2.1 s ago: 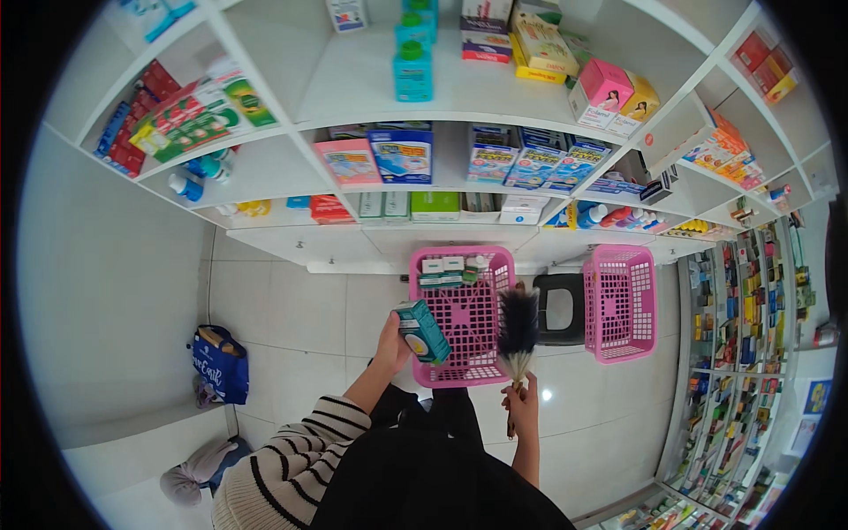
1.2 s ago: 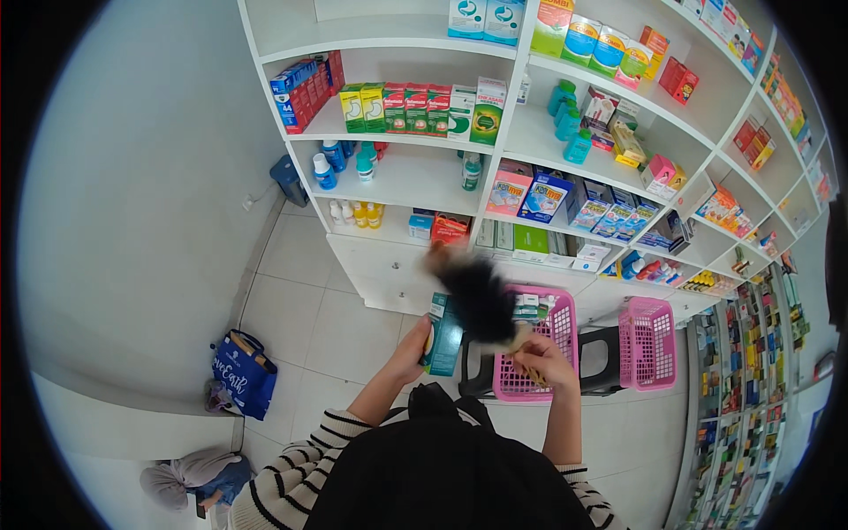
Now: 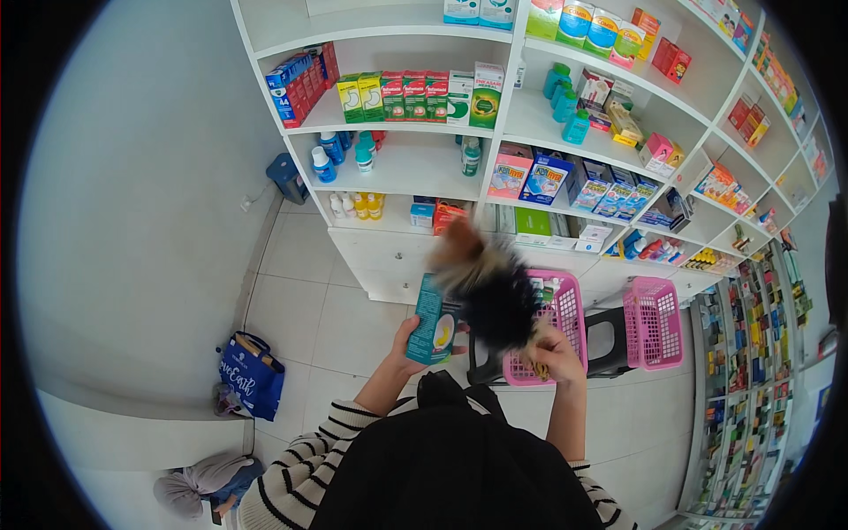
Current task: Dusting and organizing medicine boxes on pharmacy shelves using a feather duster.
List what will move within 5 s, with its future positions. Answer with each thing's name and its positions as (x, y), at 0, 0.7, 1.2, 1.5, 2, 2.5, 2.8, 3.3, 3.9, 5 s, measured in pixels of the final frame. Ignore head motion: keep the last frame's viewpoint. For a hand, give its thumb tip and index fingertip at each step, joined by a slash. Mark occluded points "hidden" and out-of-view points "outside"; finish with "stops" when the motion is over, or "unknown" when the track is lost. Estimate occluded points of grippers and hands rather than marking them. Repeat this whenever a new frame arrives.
black feather duster: (501, 305) (474, 317) (471, 338) (494, 333) (476, 337) (492, 308) (496, 319) (514, 296) (534, 299) (458, 323)
teal Plantacid Forte box: (435, 321) (443, 339) (453, 319) (439, 341) (451, 321) (446, 331) (432, 328) (465, 332) (479, 330) hidden
left hand: (407, 312)/(448, 307) (423, 313)/(448, 310) (428, 312)/(456, 314) (427, 316)/(455, 316) (424, 312)/(451, 313) (424, 311)/(451, 312) (406, 317)/(452, 313) (456, 360)/(457, 311) (467, 356)/(472, 310) (412, 291)/(438, 281)
right hand: (525, 356)/(524, 347) (512, 372)/(504, 363) (515, 378)/(508, 365) (528, 376)/(521, 364) (519, 377)/(508, 365) (513, 370)/(505, 356) (523, 367)/(518, 356) (545, 357)/(541, 337) (546, 359)/(543, 342) (497, 357)/(499, 341)

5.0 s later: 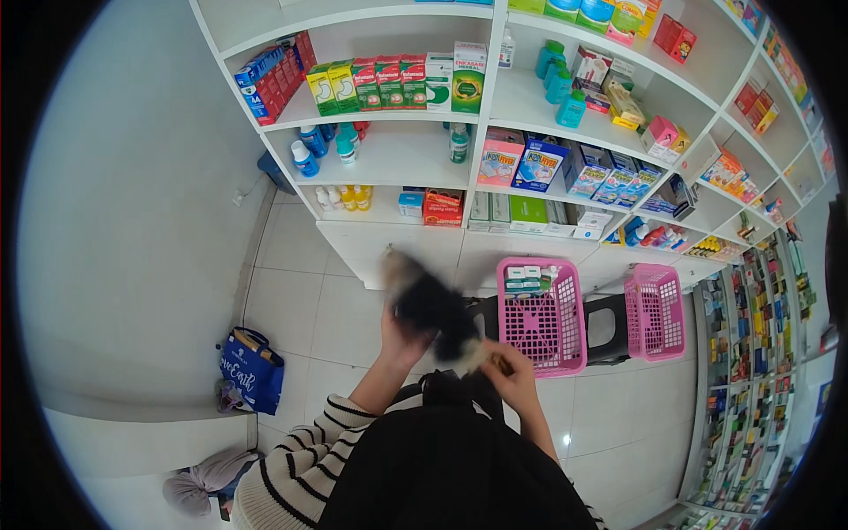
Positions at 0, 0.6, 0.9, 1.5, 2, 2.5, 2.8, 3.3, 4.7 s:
black feather duster: (445, 323) (525, 286) (585, 286) (590, 296) (577, 298) (608, 323) (604, 359) (601, 395) (521, 349)
teal Plantacid Forte box: hidden (443, 297) (356, 181) outside outside outside stops
teal Plantacid Forte box: (514, 285) (514, 285) (514, 285) (514, 285) (514, 285) (514, 285) (514, 285) (514, 285) (491, 295)
left hand: (395, 291)/(423, 279) (415, 297)/(437, 277) (364, 190)/(297, 163) outside outside (515, 244)/(522, 232) (502, 309)/(504, 300) (508, 300)/(509, 294) (472, 293)/(499, 293)
right hand: (486, 359)/(488, 342) (528, 342)/(532, 328) (576, 335)/(582, 328) (573, 343)/(578, 336) (561, 342)/(565, 338) (589, 361)/(593, 357) (588, 393)/(593, 390) (587, 423)/(591, 421) (574, 358)/(565, 343)

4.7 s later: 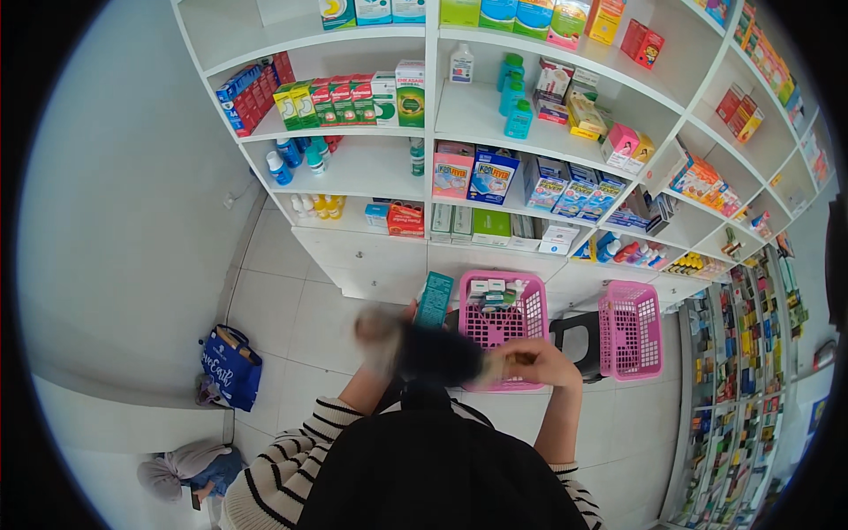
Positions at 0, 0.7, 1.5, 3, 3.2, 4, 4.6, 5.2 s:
black feather duster: (450, 356) (473, 316) (489, 318) (500, 302) (448, 394) (460, 357) (441, 392) (442, 397)
teal Plantacid Forte box: (433, 303) (435, 343) (439, 334) (435, 338) (440, 336) (441, 341) (438, 337) (429, 341)
left hand: (411, 300)/(440, 302) (419, 315)/(446, 319) (418, 311)/(451, 306) (422, 325)/(448, 329) (424, 332)/(447, 327) (421, 328)/(442, 323) (414, 317)/(449, 321) (415, 359)/(431, 334)
right hand: (506, 370)/(497, 355) (512, 370)/(502, 354) (529, 358)/(524, 340) (529, 359)/(529, 343) (509, 390)/(500, 375) (516, 396)/(508, 380) (498, 395)/(491, 380) (503, 400)/(493, 384)

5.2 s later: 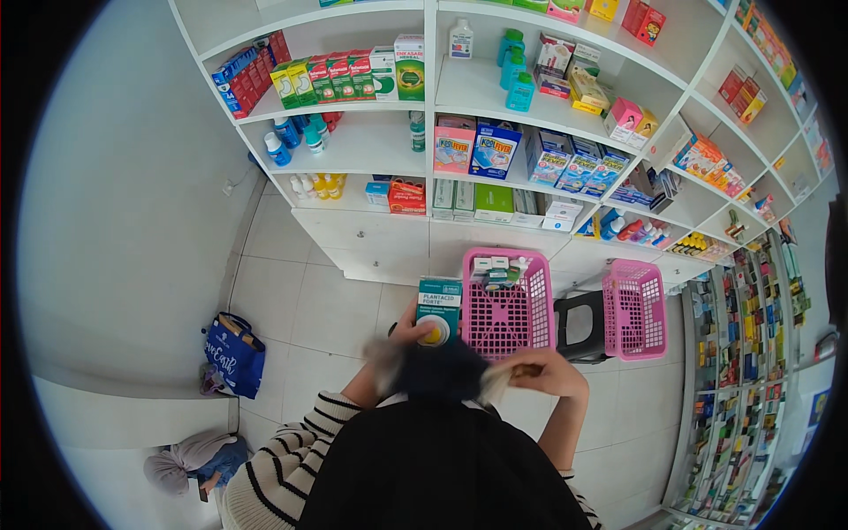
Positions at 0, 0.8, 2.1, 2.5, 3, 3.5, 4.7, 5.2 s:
black feather duster: (450, 372) (517, 290) (433, 253) (490, 276) (465, 283) (506, 302) (564, 368) (539, 291)
teal Plantacid Forte box: (437, 315) (437, 303) (336, 214) outside outside outside stops
teal Plantacid Forte box: (498, 277) (498, 277) (498, 277) (498, 277) (498, 277) (498, 277) (499, 283) (455, 268)
left hand: (423, 334)/(439, 308) (434, 323)/(422, 279) (325, 204)/(326, 198) outside outside (279, 5)/outside (491, 293)/(491, 279) (434, 253)/(458, 253)
right hand: (513, 376)/(502, 359) (523, 349)/(525, 331) (427, 307)/(433, 293) (459, 318)/(469, 311) (435, 322)/(445, 317) (475, 339)/(481, 336) (551, 395)/(555, 393) (526, 331)/(531, 320)

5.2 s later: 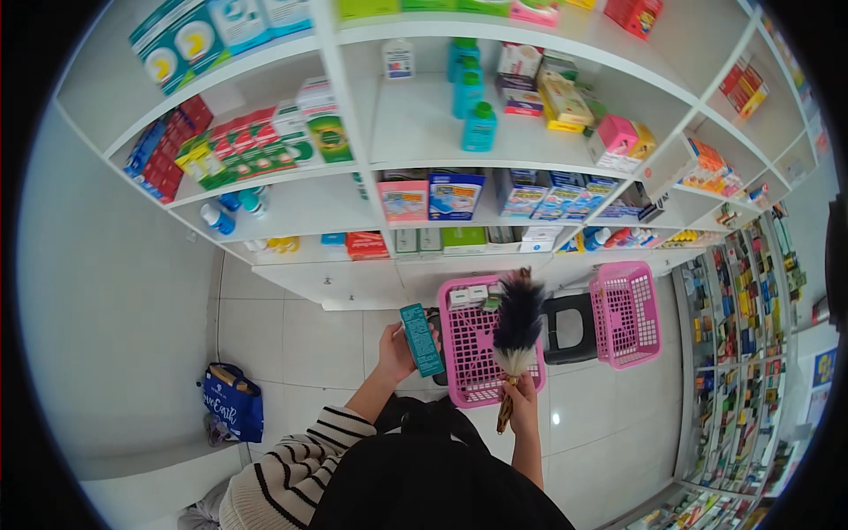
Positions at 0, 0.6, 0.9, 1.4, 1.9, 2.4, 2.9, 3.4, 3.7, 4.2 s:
black feather duster: (517, 339) (355, 412) (335, 397) (343, 315) (366, 328) (342, 402) (368, 332) (341, 400) (379, 310) (337, 420)
teal Plantacid Forte box: (421, 339) (345, 330) (330, 331) (326, 334) (326, 343) (328, 339) (332, 344) (325, 338) (321, 358) (331, 353)
left hand: (397, 323)/(423, 316) (317, 321)/(345, 326) (302, 324)/(329, 327) (298, 325)/(323, 326) (290, 345)/(322, 333) (297, 343)/(328, 335) (300, 345)/(329, 336) (297, 346)/(329, 336) (289, 353)/(325, 349) (301, 353)/(320, 333)
right hand: (507, 384)/(512, 371) (403, 400)/(387, 387) (390, 395)/(372, 382) (381, 380)/(372, 362) (409, 374)/(399, 356) (404, 406)/(388, 392) (407, 399)/(394, 383) (405, 413)/(390, 395) (405, 370)/(401, 351) (393, 412)/(379, 397)

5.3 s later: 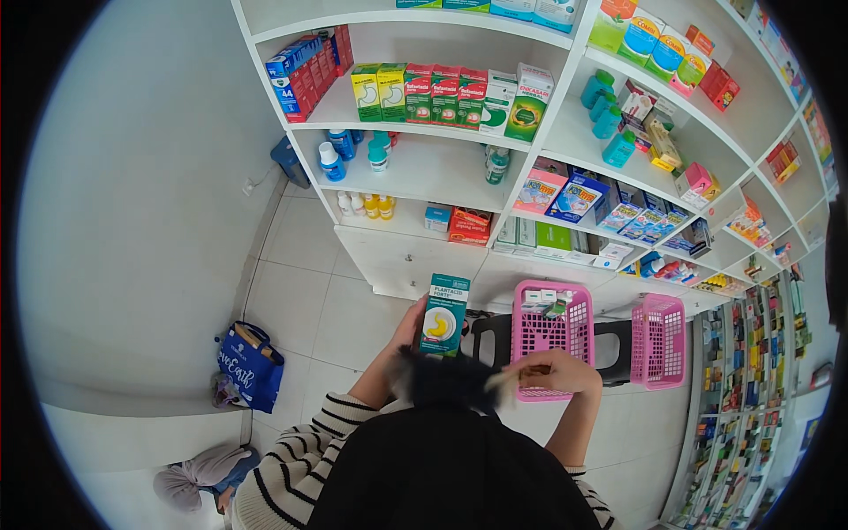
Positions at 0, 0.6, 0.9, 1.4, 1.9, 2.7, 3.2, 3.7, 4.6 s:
black feather duster: (461, 384) (452, 393) (521, 274) (479, 286) (445, 301) (421, 321) (436, 315) (551, 285) (565, 296)
teal Plantacid Forte box: (444, 317) (432, 315) (447, 305) (434, 294) (420, 288) (398, 277) (398, 264) outside outside
left hand: (422, 296)/(457, 304) (425, 309)/(443, 300) (443, 328)/(432, 292) (428, 315)/(417, 285) (416, 304)/(392, 268) (373, 281)/(396, 275) (378, 273)/(388, 261) outside outside
right hand: (526, 379)/(515, 365) (520, 382)/(505, 365) (544, 340)/(543, 330) (520, 339)/(520, 324) (504, 335)/(503, 318) (475, 337)/(473, 320) (486, 331)/(485, 314) (539, 330)/(542, 326) (552, 338)/(556, 331)

